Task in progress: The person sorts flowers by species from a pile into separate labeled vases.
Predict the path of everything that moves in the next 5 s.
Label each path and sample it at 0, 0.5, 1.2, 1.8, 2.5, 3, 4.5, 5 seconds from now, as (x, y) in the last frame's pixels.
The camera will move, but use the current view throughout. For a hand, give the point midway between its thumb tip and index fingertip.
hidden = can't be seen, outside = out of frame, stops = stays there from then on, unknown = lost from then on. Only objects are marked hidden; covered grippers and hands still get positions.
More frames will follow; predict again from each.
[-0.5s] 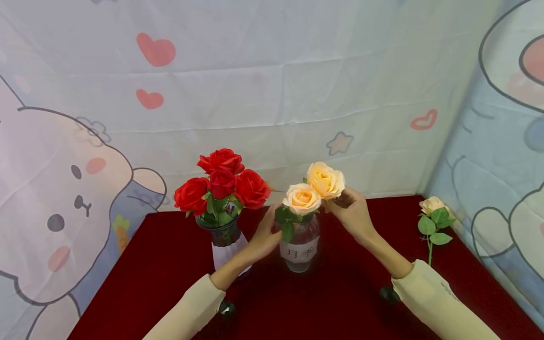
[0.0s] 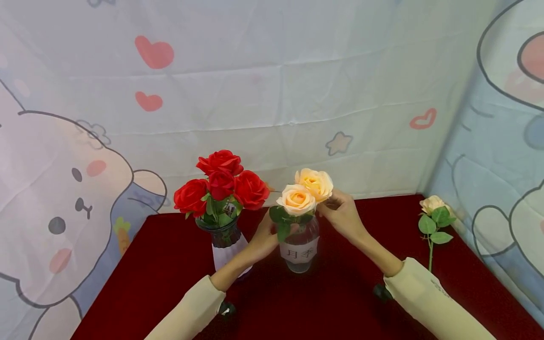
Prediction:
peach rose with green stem: (434, 227) (434, 227) (434, 227) (434, 227) (426, 230) (423, 230) (411, 191) (409, 185)
right hand: (309, 197) (313, 202) (400, 212) (427, 230) (418, 228) (411, 228) (402, 196) unknown

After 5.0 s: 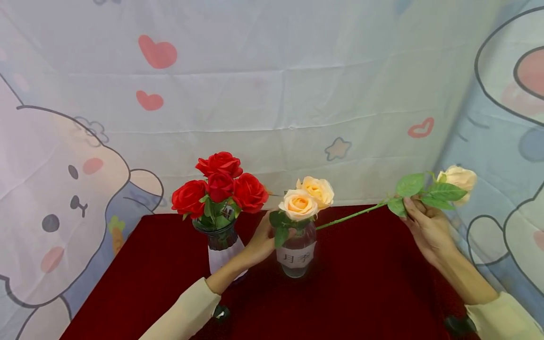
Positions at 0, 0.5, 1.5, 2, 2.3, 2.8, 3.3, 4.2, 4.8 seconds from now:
peach rose with green stem: (412, 192) (410, 185) (368, 167) (341, 169) (337, 176) (332, 181) (338, 183) (327, 191) (324, 190)

